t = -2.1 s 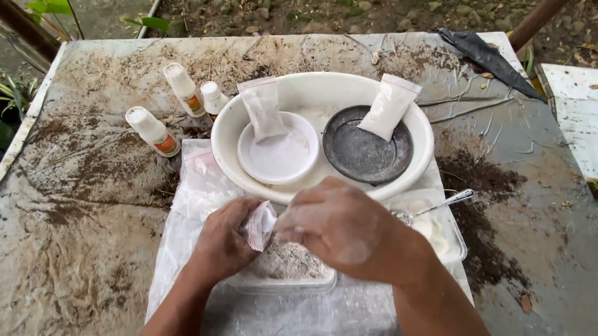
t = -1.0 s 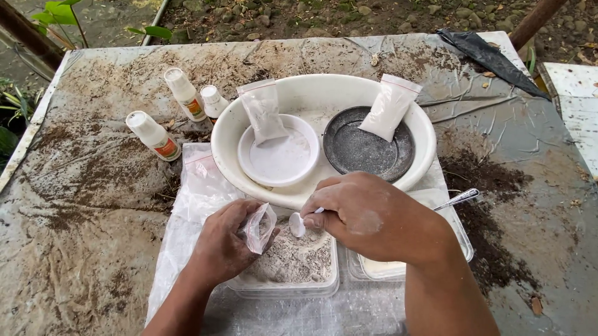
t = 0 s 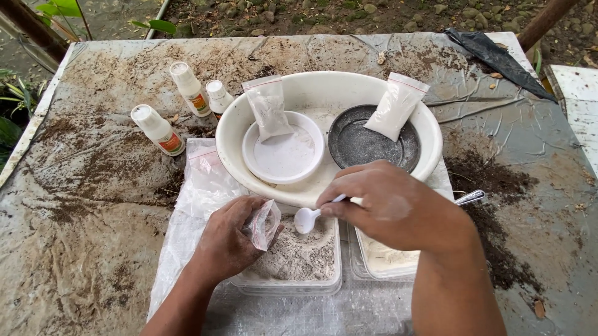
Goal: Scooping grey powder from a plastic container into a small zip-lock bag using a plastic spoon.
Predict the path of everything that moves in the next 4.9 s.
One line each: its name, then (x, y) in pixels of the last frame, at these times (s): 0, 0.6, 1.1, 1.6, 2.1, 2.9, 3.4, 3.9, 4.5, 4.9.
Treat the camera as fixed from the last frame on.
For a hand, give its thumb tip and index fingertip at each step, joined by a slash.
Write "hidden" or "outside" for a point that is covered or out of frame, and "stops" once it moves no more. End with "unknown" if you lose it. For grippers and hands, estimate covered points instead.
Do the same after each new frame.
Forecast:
small clear zip-lock bag: (264, 225) (264, 226) (262, 224) (263, 225) (265, 227) (261, 223) (263, 224) (263, 225) (245, 217) (196, 222)
white plastic spoon: (318, 213) (288, 215) (322, 219) (301, 223) (320, 211) (303, 221) (321, 209) (279, 224) (327, 210) (311, 219)
left hand: (278, 230)/(270, 202) (276, 232)/(271, 199) (276, 229)/(269, 200) (276, 231)/(270, 201) (269, 232)/(269, 202) (277, 229)/(270, 203) (275, 228)/(267, 203) (274, 234)/(271, 203) (272, 227)/(258, 206) (201, 225)/(210, 202)
right hand: (319, 210)/(320, 215) (295, 225)/(286, 218) (333, 226)/(324, 222) (307, 225)/(301, 229) (337, 211)/(328, 206) (304, 223)/(301, 231) (328, 210)/(326, 206) (299, 242)/(283, 245) (352, 217)/(335, 216) (323, 227)/(311, 229)

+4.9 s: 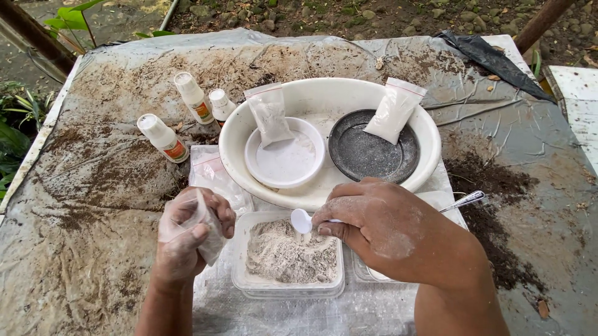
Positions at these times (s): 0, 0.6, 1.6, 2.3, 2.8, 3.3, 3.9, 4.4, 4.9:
small clear zip-lock bag: (200, 227) (228, 229) (257, 232) (265, 232) (259, 235) stops
white plastic spoon: (311, 221) (302, 224) (300, 227) (326, 211) (276, 228) (321, 223) (308, 224) (325, 216) (289, 229)
left hand: (205, 230)/(213, 207) (258, 236)/(251, 217) (275, 239)/(266, 213) (271, 240)/(267, 212) (267, 243)/(263, 209) (271, 243)/(265, 218) (276, 241)/(268, 220) (276, 242)/(268, 218) (276, 243)/(268, 213)
right hand: (322, 228)/(311, 231) (310, 227)/(302, 235) (312, 228)/(301, 237) (353, 214)/(339, 206) (301, 239)/(278, 240) (324, 228)/(325, 232) (317, 223)/(309, 231) (341, 214)/(331, 214) (311, 238)/(294, 237)

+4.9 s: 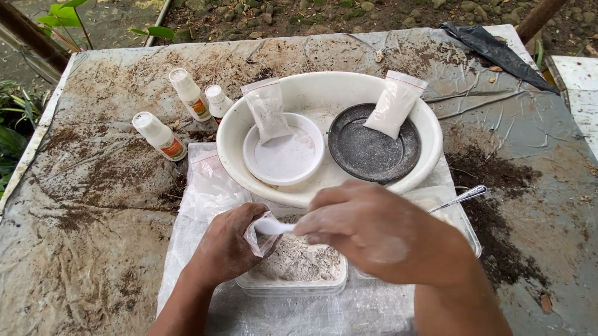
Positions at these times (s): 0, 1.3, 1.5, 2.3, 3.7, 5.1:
white plastic spoon: (289, 228) (310, 217) (321, 209) (321, 229) (319, 216) (314, 221)
right hand: (311, 238)/(294, 236) (311, 218)/(311, 222) (329, 208)/(323, 207) (335, 235)/(324, 232) (321, 217)/(322, 224) (319, 220)/(331, 236)

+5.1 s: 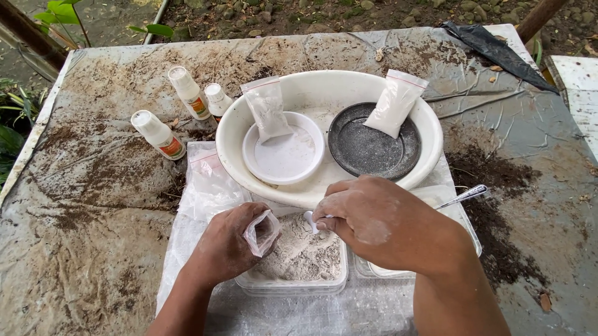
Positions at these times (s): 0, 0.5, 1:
white plastic spoon: (315, 220) (327, 214) (280, 224)
right hand: (319, 219)/(331, 235) (329, 212)/(328, 222) (296, 229)/(281, 229)

